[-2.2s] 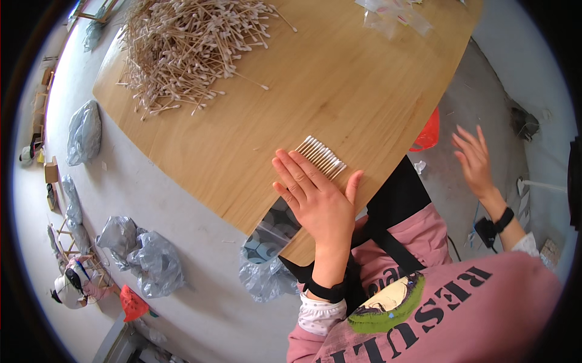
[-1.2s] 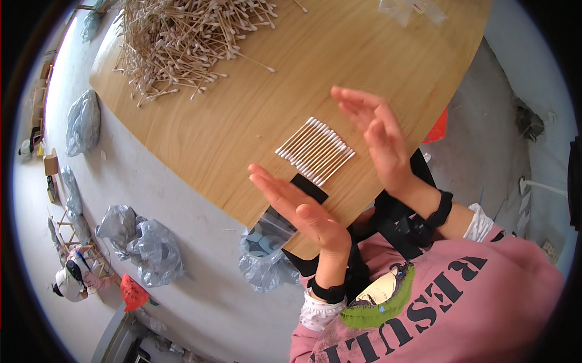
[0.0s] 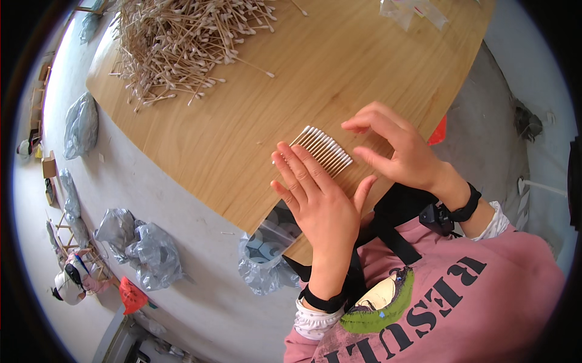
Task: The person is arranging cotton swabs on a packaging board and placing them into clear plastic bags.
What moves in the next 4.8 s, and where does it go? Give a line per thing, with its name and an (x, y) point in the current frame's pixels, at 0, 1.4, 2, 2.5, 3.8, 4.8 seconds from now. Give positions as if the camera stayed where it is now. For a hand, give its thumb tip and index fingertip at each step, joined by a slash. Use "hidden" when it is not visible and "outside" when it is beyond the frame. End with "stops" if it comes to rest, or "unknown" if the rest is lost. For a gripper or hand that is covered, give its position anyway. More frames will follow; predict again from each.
single cotton swab: hidden hidden hidden hidden (334, 159) (366, 149)
left hand: (372, 176)/(293, 147) (369, 170)/(290, 140) (293, 214)/(253, 176) (255, 207)/(236, 157) unknown
right hand: (361, 145)/(351, 129) (367, 140)/(366, 151) (354, 161)/(322, 114) (346, 114)/(301, 91) (362, 143)/(351, 153) (390, 142)/(395, 137)

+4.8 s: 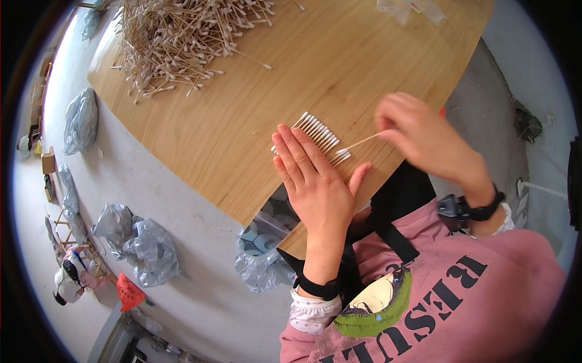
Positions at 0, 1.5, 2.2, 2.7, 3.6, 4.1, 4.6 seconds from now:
right hand: (385, 134)/(391, 129) (361, 144)/(359, 152) (363, 136)/(358, 148) (350, 146)/(352, 155) (338, 131)/(341, 140) (345, 126)/(339, 133) (339, 131)/(334, 137)

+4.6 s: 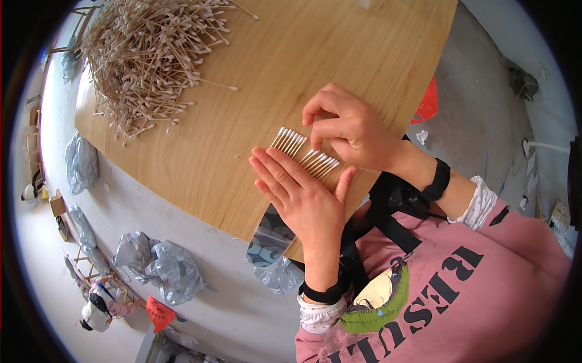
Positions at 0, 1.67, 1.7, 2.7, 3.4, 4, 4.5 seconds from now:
row of cotton swabs: (300, 157) (311, 165) (312, 164) (289, 186) (296, 191) (292, 194) (290, 198)
small bunch of cotton swabs: hidden (265, 142) (264, 138) (270, 117) stops
right hand: (323, 134)/(317, 143) (285, 125)/(282, 120) (283, 122)/(281, 114) (278, 150)/(248, 124) (277, 164)/(248, 140) (274, 167)/(245, 147) (272, 172)/(241, 151)

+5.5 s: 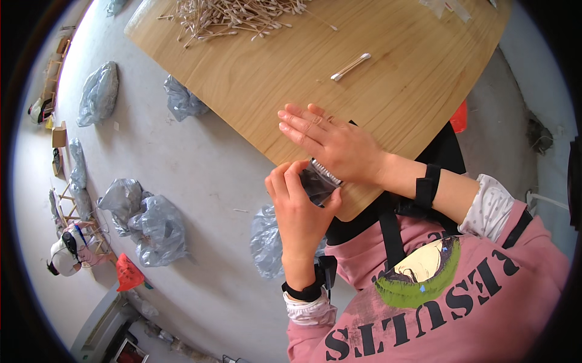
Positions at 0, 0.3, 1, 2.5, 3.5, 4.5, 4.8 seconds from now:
row of cotton swabs: (328, 170) (315, 180) (308, 183) (310, 193) stops
loose batch of cotton swabs: hidden hidden hidden (360, 99) (358, 92) (365, 113) (368, 104)
left hand: (331, 191)/(306, 165) (332, 188)/(305, 162) (373, 198)/(310, 168) (359, 120)/(352, 103) (336, 123)/(338, 110) (414, 135)/(354, 99) (409, 131)/(352, 94)
right hand: (304, 153)/(285, 125) (298, 159)/(273, 132) (369, 67)/(353, 39) (373, 102)/(355, 88) (397, 63)/(397, 59) (361, 92)/(358, 86) (347, 57)/(341, 49)

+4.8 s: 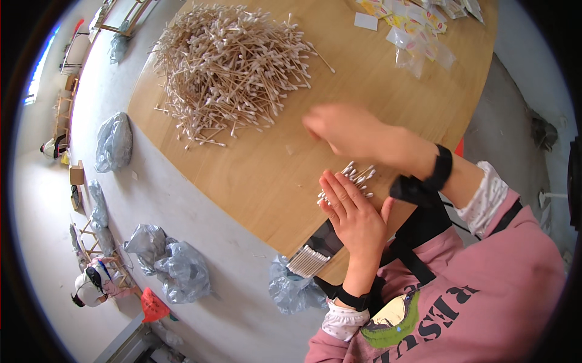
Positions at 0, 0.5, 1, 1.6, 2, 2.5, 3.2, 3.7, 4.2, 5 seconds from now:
loose batch of cotton swabs: (348, 184) (347, 185) (346, 187) (351, 182) (345, 183) (348, 188) (346, 189) (338, 178) stops
single cotton swab: hidden hidden (371, 174) (363, 162) (371, 135) hidden hidden hidden hidden hidden
single cotton swab: hidden hidden hidden hidden hidden hidden hidden (324, 155) (305, 109) hidden
right hand: (329, 139)/(323, 132) (345, 72)/(343, 64) (381, 147)/(374, 144) (389, 151)/(380, 147) (387, 131)/(388, 129) (374, 145)/(360, 136) (368, 153)/(333, 137) (403, 144)/(374, 126) (365, 145)/(358, 124) (355, 146)/(349, 144)

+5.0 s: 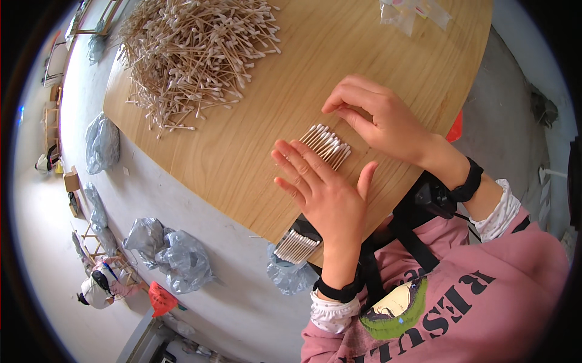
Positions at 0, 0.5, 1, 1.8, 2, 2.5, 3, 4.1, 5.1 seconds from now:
loose batch of cotton swabs: (321, 152) (328, 157) (323, 153) (321, 155) (321, 155) (342, 165) (327, 154) hidden (310, 156)
single cotton swab: hidden hidden hidden (425, 88) (487, 106) hidden hidden hidden hidden
left hand: (370, 161)/(291, 142) (391, 167)/(312, 149) unknown
right hand: (342, 113)/(335, 111) (327, 131)/(326, 125) (335, 123)/(328, 120) (450, 90)/(453, 84) (502, 111)/(504, 109) (409, 125)/(405, 114) (372, 130)/(366, 115) (352, 126)/(345, 112) (344, 109)/(318, 91)

